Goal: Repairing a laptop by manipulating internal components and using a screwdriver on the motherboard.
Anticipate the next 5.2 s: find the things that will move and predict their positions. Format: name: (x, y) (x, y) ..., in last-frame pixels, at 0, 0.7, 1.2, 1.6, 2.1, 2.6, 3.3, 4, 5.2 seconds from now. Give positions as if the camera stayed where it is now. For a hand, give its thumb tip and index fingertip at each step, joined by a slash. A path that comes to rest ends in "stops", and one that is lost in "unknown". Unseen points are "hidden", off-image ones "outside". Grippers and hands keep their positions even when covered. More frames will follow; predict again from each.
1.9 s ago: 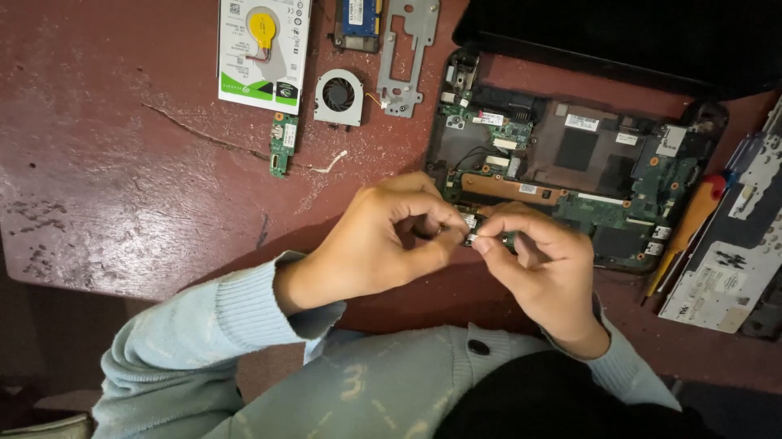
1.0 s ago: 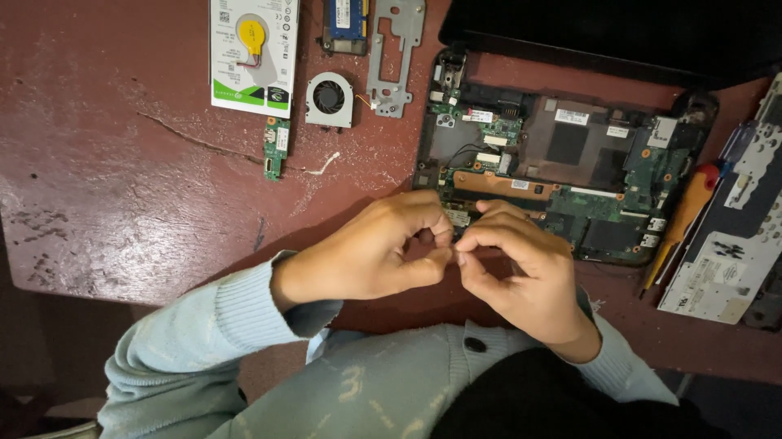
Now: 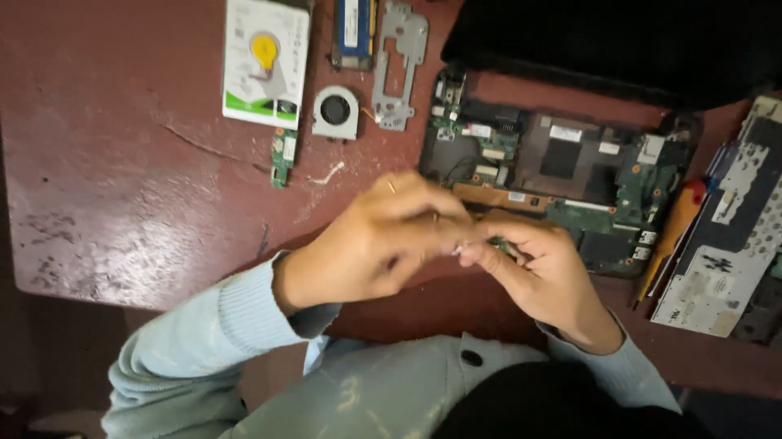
thin antenna wire with white tag: (459, 248) (427, 219) (420, 222) (428, 218) stops
left hand: (428, 231)/(474, 245) (428, 223)/(428, 211) (419, 224)/(414, 211) (431, 220)/(426, 209) (427, 218)/(422, 208) (427, 220)/(424, 211) (432, 222)/(429, 212) (434, 219)/(427, 210) (426, 219)/(420, 210)
right hand: (467, 252)/(457, 250) (466, 218)/(462, 210) (448, 217)/(435, 215) (476, 208)/(455, 204) (471, 205)/(455, 204) (467, 206)/(457, 202) (463, 207)/(457, 205) (453, 218)/(445, 215) (461, 218)/(443, 216)

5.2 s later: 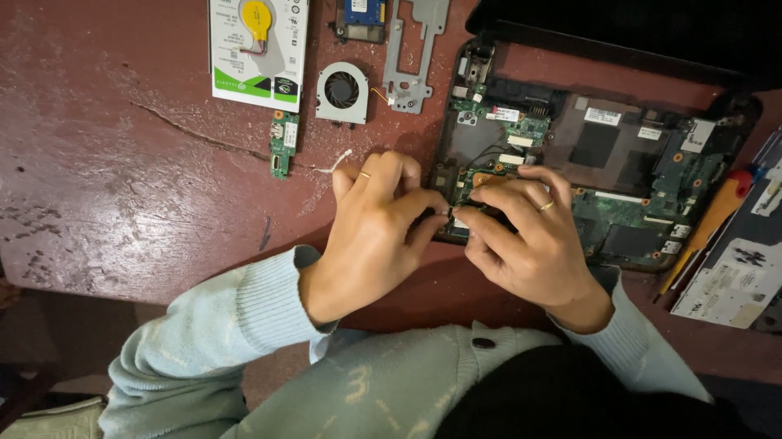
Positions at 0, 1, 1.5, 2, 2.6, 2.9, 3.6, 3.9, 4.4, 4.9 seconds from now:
right hand: (480, 216)/(461, 213) (464, 218)/(469, 222) (472, 212)/(474, 216) (469, 210)/(470, 222) (469, 209)/(470, 222) (469, 211)/(471, 222) (474, 220)/(457, 219) (484, 227)/(457, 218) (462, 224)/(454, 213) (728, 227)/(745, 190)

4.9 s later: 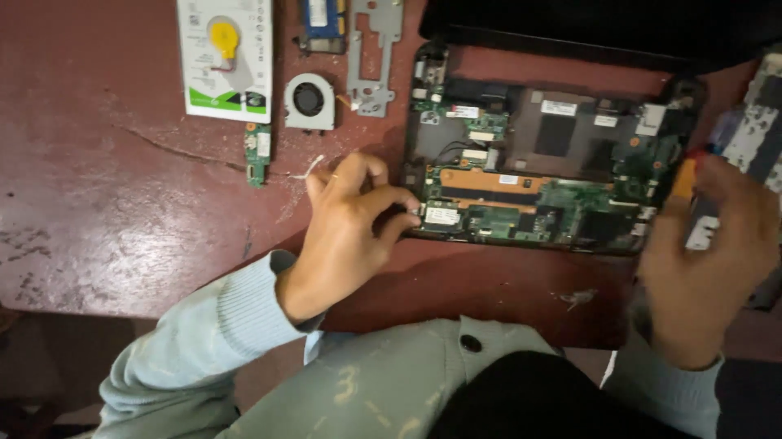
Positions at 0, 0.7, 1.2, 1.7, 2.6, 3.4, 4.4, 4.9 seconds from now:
yellow screwdriver with red cap: (682, 185) (680, 202) (740, 253) (672, 244) (645, 258) (629, 259) (657, 286) (637, 278)
left hand: (415, 214)/(413, 208) (405, 218)/(406, 207) (456, 241)/(452, 192) (469, 248)/(470, 223) (471, 247)/(472, 222) (473, 250)/(471, 224) (612, 284)/(609, 265) (601, 281)/(605, 244)
right hand: (682, 202)/(692, 165) (670, 194)/(701, 169) (726, 310)/(730, 257) (636, 246)/(731, 253) (598, 262)/(674, 260) (593, 290)/(640, 264) (625, 309)/(641, 249) (601, 278)/(644, 237)

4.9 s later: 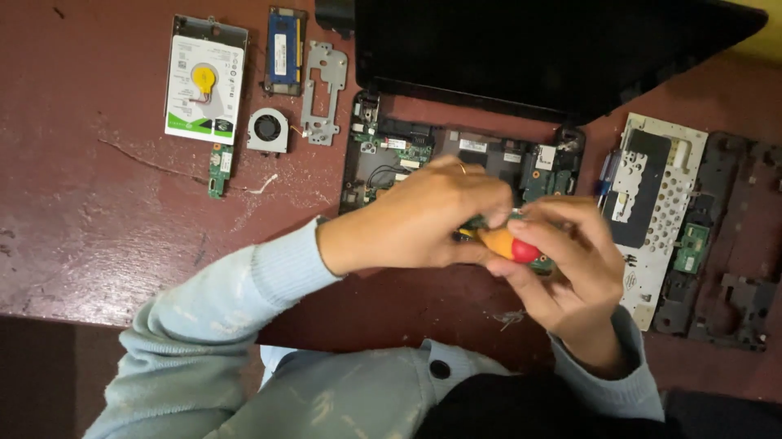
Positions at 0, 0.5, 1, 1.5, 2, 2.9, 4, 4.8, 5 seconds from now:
yellow screwdriver with red cap: (499, 241) (510, 233) (512, 232) (538, 229) (594, 240) (548, 230) (459, 203) (455, 198) (453, 198)
left hand: (498, 270)/(492, 232) (489, 254)/(489, 244) (497, 258)/(495, 228) (446, 235)/(461, 216) (414, 193)/(401, 214) (243, 198)/(242, 218) (413, 273)/(426, 241) (416, 273)/(428, 238) (419, 276)/(430, 238)
right hand: (493, 263)/(517, 223) (517, 245)/(531, 206) (498, 249)/(536, 193) (519, 228)/(555, 195) (607, 239)/(670, 204) (549, 222)/(572, 203) (452, 217)/(498, 191) (445, 206)/(480, 191) (443, 207)/(474, 189)

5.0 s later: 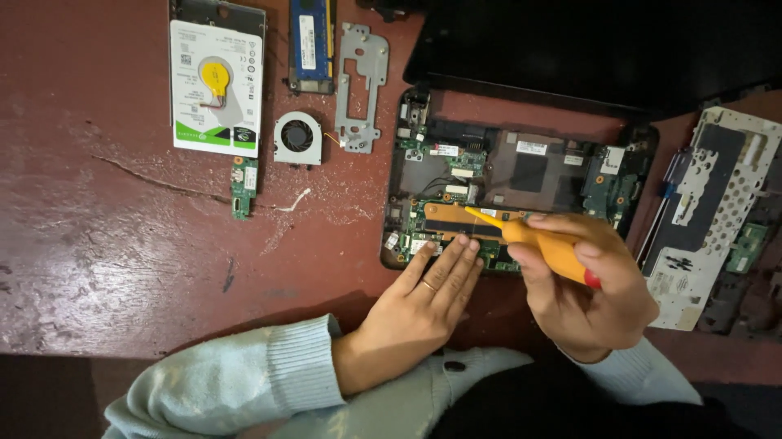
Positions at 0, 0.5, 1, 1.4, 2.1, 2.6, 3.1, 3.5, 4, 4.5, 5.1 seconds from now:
yellow screwdriver with red cap: (538, 241) (544, 239) (543, 242) (514, 231) (531, 256) (537, 256) (520, 258) (512, 251) (517, 241) (540, 240) (595, 251)
left hand: (470, 300)/(483, 261) (469, 300)/(482, 262) (469, 298)/(484, 263) (474, 317)/(480, 267) (544, 283)/(524, 228) (519, 267)/(541, 237) (520, 273)/(517, 224) (522, 282)/(543, 205) (517, 283)/(530, 209) (452, 225)/(460, 199) (454, 231)/(448, 219)
right hand: (517, 244)/(573, 241) (526, 238)/(586, 235) (526, 240)/(577, 240) (515, 243)/(520, 221) (537, 275)/(531, 237) (569, 279)/(550, 243) (517, 289)/(525, 246) (524, 263)/(519, 243) (530, 261)/(547, 219) (514, 250)/(544, 204) (581, 268)/(614, 226)

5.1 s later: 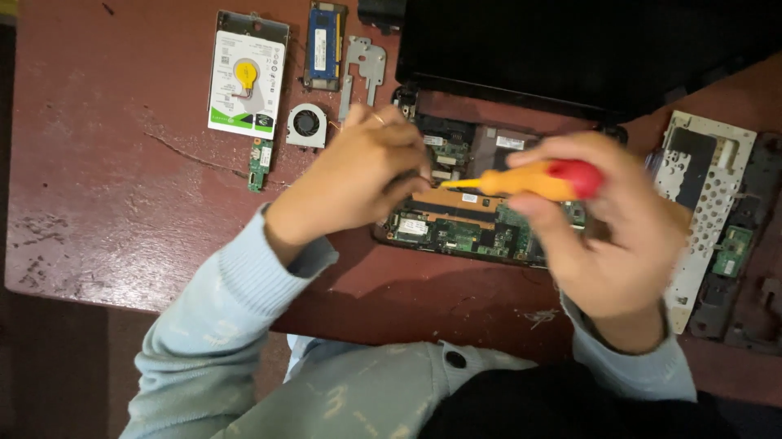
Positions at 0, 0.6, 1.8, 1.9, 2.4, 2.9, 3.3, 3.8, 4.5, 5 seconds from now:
yellow screwdriver with red cap: (523, 180) (558, 186) (487, 243) (487, 236) (476, 243) (478, 223) (482, 207) (488, 219) (475, 225) (483, 213)
left hand: (431, 196)/(426, 185) (286, 191)/(275, 194) (315, 207)/(308, 188) (331, 211)/(329, 193) (461, 234)/(490, 217) (479, 245)/(487, 221) (480, 234)/(490, 200) (484, 235)/(483, 200) (480, 247)/(469, 209) (440, 241)/(459, 200)
right hand: (513, 195)/(536, 159) (588, 190)/(607, 161) (475, 262)/(500, 243) (480, 255)/(514, 226) (472, 247)/(456, 226) (463, 281)/(474, 214) (468, 274)/(496, 181) (472, 236)/(483, 185) (462, 248)/(469, 202) (464, 235)/(481, 191)

